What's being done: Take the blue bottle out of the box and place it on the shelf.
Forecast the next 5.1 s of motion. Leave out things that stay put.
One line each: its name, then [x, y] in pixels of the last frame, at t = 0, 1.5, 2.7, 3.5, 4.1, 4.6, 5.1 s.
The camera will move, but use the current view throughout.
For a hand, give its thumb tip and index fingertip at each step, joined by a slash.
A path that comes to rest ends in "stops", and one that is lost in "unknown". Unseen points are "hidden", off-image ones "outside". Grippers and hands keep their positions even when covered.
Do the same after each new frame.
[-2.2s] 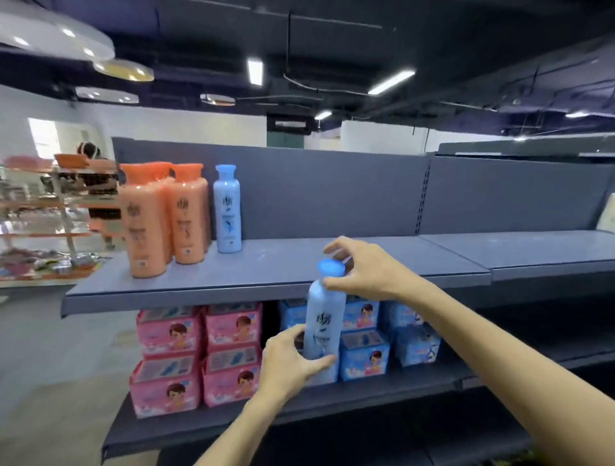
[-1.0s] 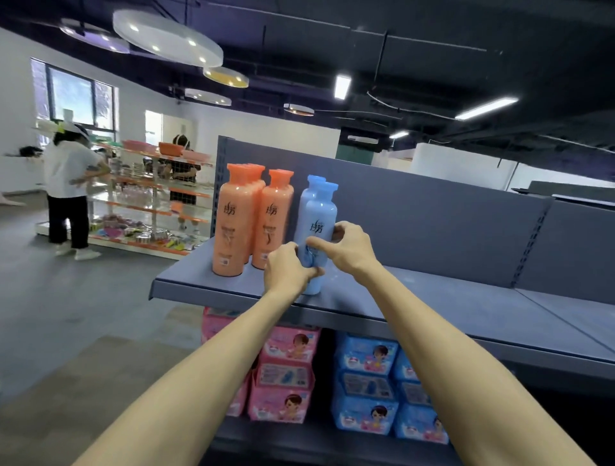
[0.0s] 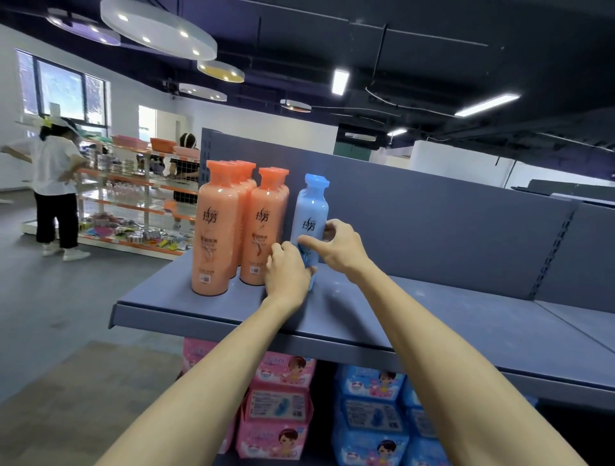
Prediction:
light blue shampoo bottle: hidden outside outside outside [399, 334] [335, 272] [309, 257]
left hand: [313, 264]/[291, 252] outside outside outside [417, 385]/[361, 371] [347, 328]/[325, 304] [321, 299]/[300, 283]
right hand: [300, 239]/[316, 231] outside outside outside/[428, 446] [388, 378]/[396, 332] [324, 289]/[335, 272] [298, 262]/[315, 255]

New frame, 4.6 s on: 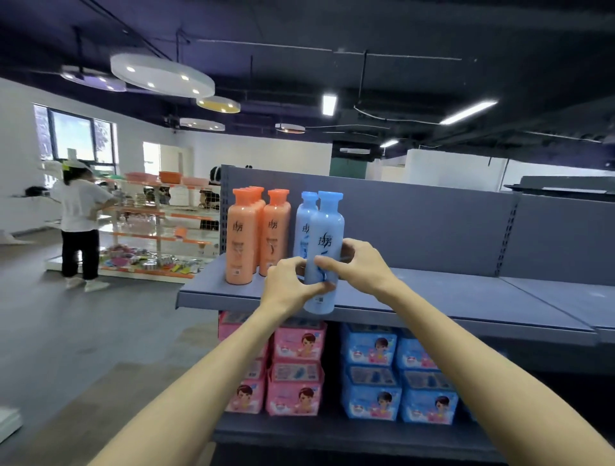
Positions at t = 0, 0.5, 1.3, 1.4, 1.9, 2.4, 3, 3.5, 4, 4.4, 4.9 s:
light blue shampoo bottle: [324, 253] [308, 249] [307, 242] [306, 242] [301, 242] stops
light blue shampoo bottle: outside outside outside outside outside outside outside outside outside outside [445, 421]
left hand: [334, 285]/[319, 274] [318, 275]/[303, 267] [313, 266]/[299, 257] [314, 266]/[300, 258] [312, 279]/[290, 272] [351, 291]/[341, 281] outside outside outside outside [453, 459]/[433, 429]
right hand: [316, 260]/[324, 253] [300, 251]/[312, 247] [299, 244]/[311, 240] [299, 245]/[311, 240] [296, 248]/[317, 245] [352, 281]/[361, 265] outside outside outside outside [454, 406]/[438, 387]

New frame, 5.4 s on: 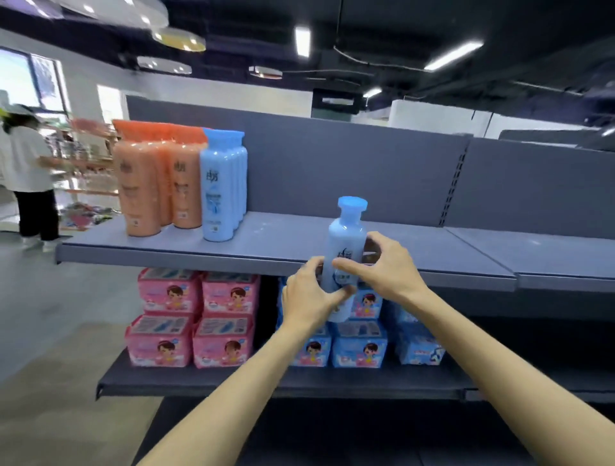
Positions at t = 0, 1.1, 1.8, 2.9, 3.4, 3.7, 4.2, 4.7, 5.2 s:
light blue shampoo bottle: [344, 258] [291, 196] [266, 172] [262, 169] [260, 174] stops
left hand: [356, 286]/[335, 266] [301, 216]/[283, 209] [259, 209]/[258, 204] [260, 202]/[259, 195] [265, 211]/[276, 202] [294, 209]/[302, 203] [369, 292]/[365, 283] outside outside
right hand: [335, 264]/[348, 247] [285, 213]/[298, 203] [260, 195]/[273, 188] [260, 187]/[270, 182] [271, 193]/[287, 186] [297, 190]/[309, 181] [371, 272]/[377, 265] outside outside

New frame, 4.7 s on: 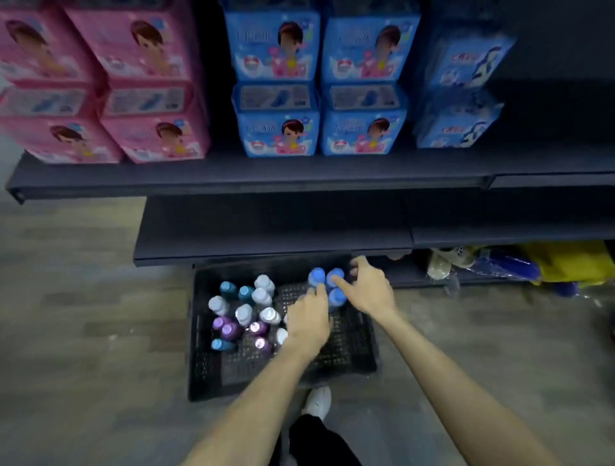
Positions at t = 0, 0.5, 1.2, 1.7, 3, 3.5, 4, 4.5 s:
light blue shampoo bottle: [336, 299] [336, 299] [328, 303] [319, 270] outside outside outside outside
left hand: [329, 310]/[320, 288] [322, 350]/[313, 330] [310, 343]/[302, 323] [324, 293]/[310, 276] outside outside outside outside
right hand: [330, 278]/[350, 268] [337, 303]/[335, 281] [337, 299]/[337, 283] [329, 262]/[328, 238] unknown

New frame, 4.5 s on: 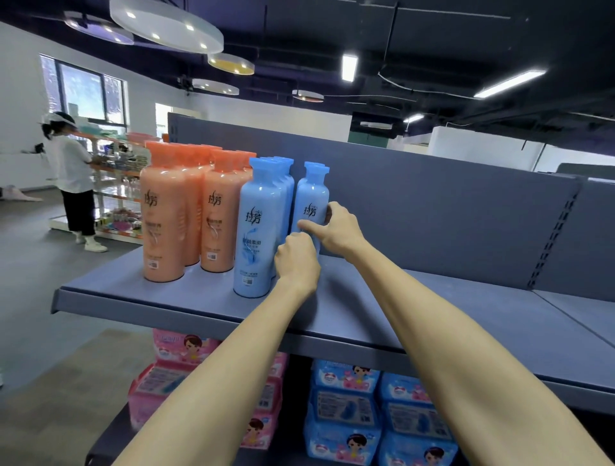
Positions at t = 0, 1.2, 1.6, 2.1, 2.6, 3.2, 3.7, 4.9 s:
light blue shampoo bottle: outside outside outside outside outside outside outside [358, 267]
left hand: [298, 253]/[296, 243] [310, 257]/[302, 242] [366, 291]/[351, 276] outside outside outside outside [362, 322]/[327, 305]
right hand: [300, 223]/[318, 217] [301, 227]/[323, 230] [364, 253]/[389, 235] outside outside outside outside [341, 266]/[369, 246]

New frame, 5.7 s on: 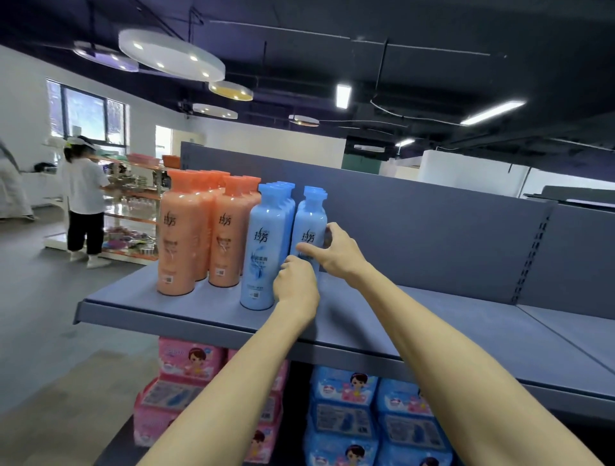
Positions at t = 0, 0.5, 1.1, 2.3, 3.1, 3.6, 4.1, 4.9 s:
light blue shampoo bottle: outside outside outside outside outside outside [383, 464] [353, 279]
left hand: [302, 283]/[286, 265] [299, 275]/[287, 258] [317, 298]/[308, 284] outside outside outside outside [363, 328]/[327, 326]
right hand: [297, 246]/[316, 237] [296, 244]/[314, 234] [336, 266]/[352, 248] outside outside outside [383, 427]/[389, 388] [333, 296]/[363, 283]

